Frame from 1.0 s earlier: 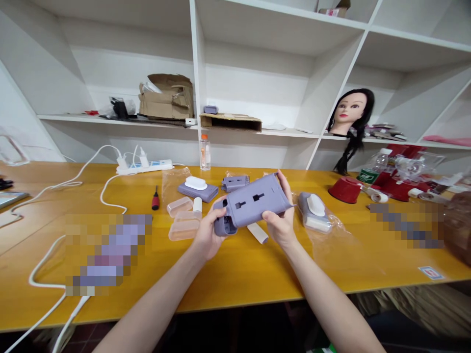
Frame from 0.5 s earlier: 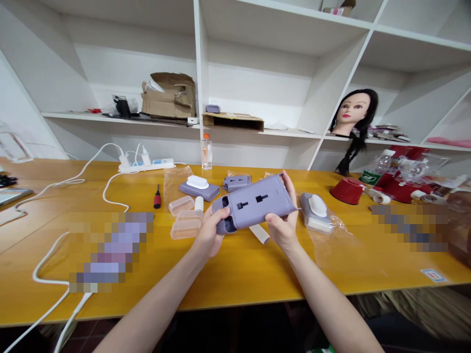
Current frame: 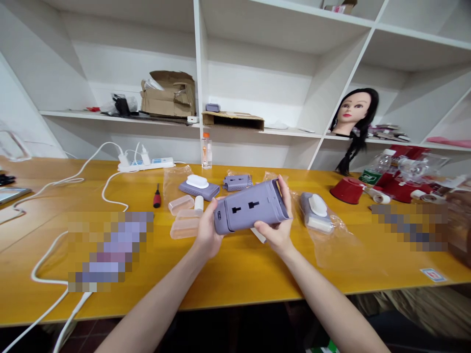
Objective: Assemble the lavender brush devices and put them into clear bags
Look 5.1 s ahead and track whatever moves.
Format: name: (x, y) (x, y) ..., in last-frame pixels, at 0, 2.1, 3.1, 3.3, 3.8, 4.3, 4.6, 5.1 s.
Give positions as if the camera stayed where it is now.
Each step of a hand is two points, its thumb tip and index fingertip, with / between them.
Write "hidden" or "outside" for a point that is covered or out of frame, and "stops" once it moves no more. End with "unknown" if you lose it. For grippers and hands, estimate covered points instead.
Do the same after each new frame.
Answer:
lavender brush device body: (250, 207) (239, 210) (245, 198) (252, 201) (259, 204) (259, 204) (241, 214) (203, 186)
white oval brush head: hidden hidden (224, 227) (224, 227) (224, 227) (224, 227) (220, 227) (215, 226)
left hand: (219, 196)/(228, 197) (204, 195)/(215, 193) (222, 208)/(220, 185) (234, 212)/(232, 191) (248, 230)/(243, 202) (250, 235)/(247, 207) (235, 209)/(236, 202) (194, 188)/(199, 182)
right hand: (257, 223)/(281, 179) (258, 205)/(261, 183) (264, 207)/(268, 178) (271, 205)/(274, 176) (277, 199)/(279, 175) (278, 195)/(277, 176) (259, 204)/(257, 185) (224, 233)/(220, 217)

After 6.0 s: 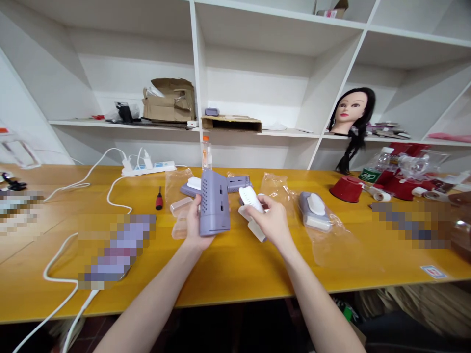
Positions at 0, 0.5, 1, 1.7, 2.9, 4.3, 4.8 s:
lavender brush device body: (214, 203) (225, 216) (232, 222) (203, 203) (226, 252) stops
white oval brush head: (250, 200) (238, 211) (244, 211) (202, 188) (231, 254) stops
white sponge block: (256, 230) hidden hidden hidden (260, 214) (257, 228) (255, 228)
left hand: (202, 195)/(221, 193) (217, 203)/(230, 199) (230, 210)/(239, 206) (184, 191)/(204, 181) (232, 220)/(239, 233) (235, 232)/(238, 233) (233, 229)/(239, 234)
right hand: (244, 209)/(249, 208) (232, 215)/(239, 211) (244, 206)/(246, 210) (238, 211)/(237, 213) (260, 208)/(254, 198) (255, 228)/(243, 210) (254, 222)/(239, 207)

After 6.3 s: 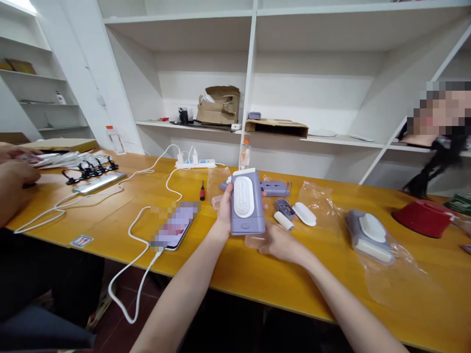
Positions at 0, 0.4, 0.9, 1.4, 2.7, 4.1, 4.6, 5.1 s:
lavender brush device body: (247, 206) (256, 229) (262, 242) (260, 243) (261, 225) (248, 214) (249, 213) (289, 256)
white oval brush head: (244, 196) (260, 223) (267, 240) (267, 243) (263, 215) (246, 203) (246, 202) (294, 244)
white sponge block: (244, 173) (275, 196) (284, 211) (282, 212) (264, 195) (251, 184) (250, 181) (308, 222)
clear plastic cap: hidden (301, 208) (294, 207) (291, 210) (267, 194) (255, 182) (255, 179) (316, 221)
left hand: (232, 182)/(259, 183) (258, 199)/(276, 210) (269, 217)/(278, 220) (271, 218)/(277, 224) unknown

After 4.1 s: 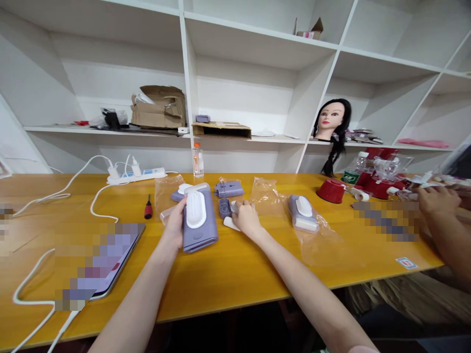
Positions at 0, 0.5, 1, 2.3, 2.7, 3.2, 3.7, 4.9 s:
lavender brush device body: (199, 220) (198, 219) (239, 249) (250, 239) (251, 240) (249, 252) (235, 223) (249, 243)
white oval brush head: (195, 209) (193, 208) (242, 237) (256, 227) (259, 232) (259, 244) (238, 210) (254, 231)
white sponge block: (197, 188) (195, 185) (252, 213) hidden hidden (271, 224) (246, 195) hidden
clear plastic cap: (197, 186) (195, 183) (252, 211) (260, 209) (260, 208) (273, 223) (247, 194) (260, 212)
clear plastic bag: (267, 196) (268, 195) (267, 191) (259, 188) (279, 188) (265, 200) (268, 199) (273, 185)
left hand: (190, 198)/(200, 198) (188, 197)/(198, 198) (239, 226)/(244, 222) (250, 222)/(251, 222) (251, 223)/(242, 212) (251, 233)/(255, 230) (231, 210)/(237, 210) (248, 225)/(251, 227)
right hand: (236, 213)/(236, 207) (243, 210)/(243, 207) (277, 211)/(274, 210) (269, 206)/(267, 210) (269, 208)/(270, 216) (277, 209)/(275, 214) (265, 227)/(261, 223) (274, 217)/(269, 221)

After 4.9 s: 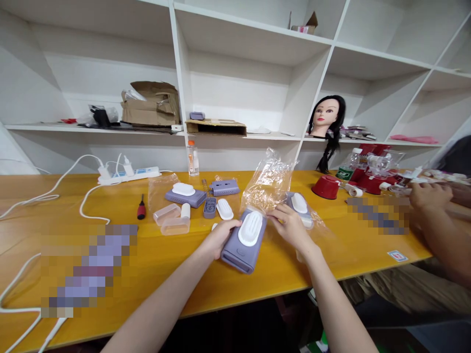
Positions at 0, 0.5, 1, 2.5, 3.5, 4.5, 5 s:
lavender brush device body: (245, 241) (249, 240) (249, 242) (248, 241) (253, 240) (250, 227) (252, 225)
white oval brush head: (250, 228) (253, 227) (254, 230) (253, 228) (257, 230) (254, 217) (254, 215)
clear plastic cap: (255, 210) (262, 206) (262, 208) (261, 206) (260, 205) (257, 199) (261, 195)
clear plastic bag: (268, 182) (264, 187) hidden (262, 191) (263, 195) (263, 189) (272, 186)
left hand: (243, 223)/(247, 225) (246, 221)/(245, 224) (247, 224)/(246, 225) (245, 223)/(246, 224) (249, 222)/(251, 217) (247, 217)/(241, 215) (243, 214)/(245, 212)
right hand: (270, 215)/(265, 219) (286, 207)/(284, 195) unknown

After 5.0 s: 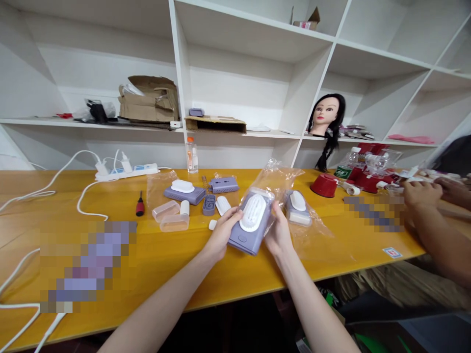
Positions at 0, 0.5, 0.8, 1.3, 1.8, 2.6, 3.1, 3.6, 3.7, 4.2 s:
lavender brush device body: (251, 223) (263, 219) (257, 222) (260, 219) (265, 211) (263, 202) (267, 201) stops
white oval brush head: (253, 213) (266, 209) (257, 207) (260, 208) (267, 203) (266, 193) stops
clear plastic bag: (272, 183) (272, 186) (259, 207) (263, 219) (266, 219) (259, 211) stops
lavender brush device body: (224, 184) (224, 184) (224, 184) (224, 184) (224, 184) (224, 184) (224, 184) (223, 187) (223, 188) (235, 173)
left hand: (243, 212)/(244, 210) (262, 248)/(249, 202) (259, 241)/(248, 199) (260, 230)/(256, 215) (260, 247)/(267, 217) (227, 204)/(232, 204) (198, 194)/(201, 195) (214, 207)/(216, 210) (214, 207)/(217, 210) (215, 203)/(218, 208)
right hand: (273, 202)/(259, 204) (271, 203)/(265, 203) (263, 218)/(254, 220) (270, 229)/(272, 220) (274, 227)/(275, 211) (275, 207)/(270, 200) (234, 190)/(235, 188) (232, 188)/(235, 187) (232, 189)/(234, 188) (248, 177)/(247, 178)

